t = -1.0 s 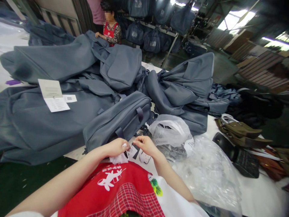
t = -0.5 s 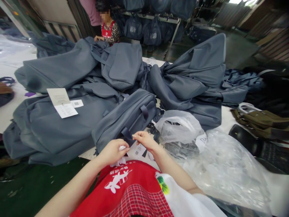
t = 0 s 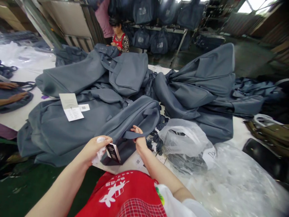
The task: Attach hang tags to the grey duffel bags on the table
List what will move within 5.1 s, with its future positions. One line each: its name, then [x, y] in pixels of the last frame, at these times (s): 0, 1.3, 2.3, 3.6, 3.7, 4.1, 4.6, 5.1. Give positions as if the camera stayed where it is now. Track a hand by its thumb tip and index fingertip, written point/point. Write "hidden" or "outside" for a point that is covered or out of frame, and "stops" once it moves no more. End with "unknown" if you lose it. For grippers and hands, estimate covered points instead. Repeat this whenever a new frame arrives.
black and white hang tags: [113, 153] [116, 146] [122, 150] [128, 144] [129, 145] [132, 142] stops
crumpled white cloth: [99, 151] [111, 138] hidden [117, 141] [117, 140] [117, 143] [119, 146] [114, 143]
left hand: [113, 140]/[111, 141] [122, 133]/[122, 133] unknown
right hand: [135, 128]/[132, 127] [129, 124]/[134, 129] [125, 144]/[127, 146] [132, 166]/[127, 154] [135, 168]/[130, 156] [135, 161]/[130, 154] [135, 146]/[134, 145] [134, 145]/[136, 145]

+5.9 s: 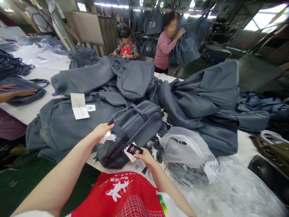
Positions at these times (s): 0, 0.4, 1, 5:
grey duffel bag: [130, 131] [131, 131] [105, 63] [105, 63]
crumpled white cloth: [107, 137] [108, 140] [113, 167] hidden
left hand: [116, 125]/[110, 130] [117, 129]/[112, 133] [119, 152]/[121, 155] unknown
right hand: [134, 156]/[133, 152] [132, 154]/[134, 148] [121, 162]/[120, 160] [224, 72]/[222, 68]

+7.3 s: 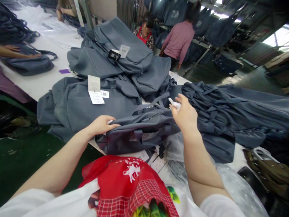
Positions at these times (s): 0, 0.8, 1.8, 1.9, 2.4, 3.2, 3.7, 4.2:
grey duffel bag: [138, 131] [138, 133] [183, 102] [173, 104] [136, 139] [145, 138] [146, 139] [145, 130]
crumpled white cloth: [110, 122] [110, 117] [117, 127] [105, 122] [119, 128] [149, 128] [164, 129] [135, 114]
small white wad: [175, 104] [157, 127] hidden hidden hidden [169, 132] [171, 137] [169, 126]
left hand: [120, 125]/[117, 125] [120, 117]/[116, 123] [124, 124]/[125, 125] [110, 116]/[111, 116] [128, 132]/[127, 123] [154, 126]/[157, 126] [165, 131]/[161, 128] [142, 118]/[138, 118]
right hand: [170, 108]/[172, 102] [162, 128]/[156, 125] [197, 106]/[193, 105] [196, 109]/[193, 109] [150, 129]/[145, 119] [169, 134]/[170, 125] [169, 135]/[170, 133] [166, 126]/[168, 124]

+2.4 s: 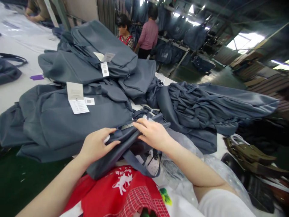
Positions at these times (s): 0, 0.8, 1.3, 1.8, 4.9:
grey duffel bag: [126, 148] [137, 144] [137, 144] [136, 136] [130, 143]
crumpled white cloth: [107, 139] [139, 134] [154, 132] [123, 121] [110, 154]
small white wad: hidden [160, 134] [162, 138] [159, 128] hidden
left hand: [118, 141]/[116, 131] [144, 131]/[147, 131] [155, 134]/[152, 131] [131, 124]/[127, 124] [111, 151]/[116, 143]
right hand: [141, 135]/[134, 125] [160, 136]/[160, 126] [161, 136]/[161, 135] [156, 128]/[158, 126] [152, 151]/[150, 152]

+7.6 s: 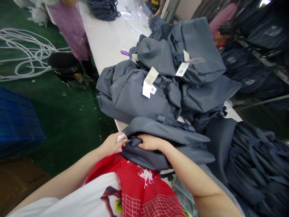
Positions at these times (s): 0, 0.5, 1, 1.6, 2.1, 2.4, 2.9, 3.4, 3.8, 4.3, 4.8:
grey duffel bag: [165, 143] [164, 145] [163, 143] [164, 144] [161, 143] [166, 148] [167, 151] [174, 158] [191, 169] [188, 168] [181, 169]
crumpled white cloth: [121, 140] [119, 141] [113, 143] [118, 142] [114, 134] [145, 140] [151, 149] [174, 155] [196, 162] [202, 165] [201, 161]
left hand: [126, 140]/[126, 142] [124, 139]/[124, 142] [118, 139]/[119, 141] [122, 140]/[120, 145] [122, 134]/[121, 133] [145, 140]/[152, 137] [154, 150]/[155, 151] [179, 151]/[177, 146] [205, 167]/[196, 167] [202, 169]/[199, 166] [201, 164]/[197, 160]
right hand: [136, 145]/[135, 143] [128, 139]/[123, 142] [125, 140]/[126, 142] [125, 139]/[126, 140] [148, 139]/[149, 142] [178, 150]/[177, 155] [185, 167]/[179, 167] [194, 177]/[188, 169] [211, 166]/[211, 160] [195, 165]/[194, 162] [206, 167]/[208, 161]

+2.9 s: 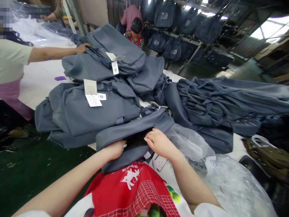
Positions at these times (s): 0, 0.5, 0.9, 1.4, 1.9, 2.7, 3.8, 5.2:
grey duffel bag: [133, 137] [136, 139] [150, 137] [150, 138] [145, 143] [135, 128] [139, 126] [139, 126]
crumpled white cloth: [124, 145] [141, 136] [155, 129] [159, 128] [160, 126] [92, 138] [143, 159] [135, 154]
left hand: [127, 145]/[130, 144] [145, 130]/[144, 127] [160, 128]/[159, 132] [159, 131]/[158, 130] [160, 128]/[158, 127] [103, 133]/[101, 130] [149, 162]/[149, 164] [142, 152]/[141, 154]
right hand: [145, 139]/[145, 142] [150, 141]/[146, 139] [164, 124]/[163, 121] [159, 132]/[158, 130] [163, 127]/[162, 122] [154, 106]/[153, 106] [153, 167]/[152, 166] [151, 147]/[152, 147]

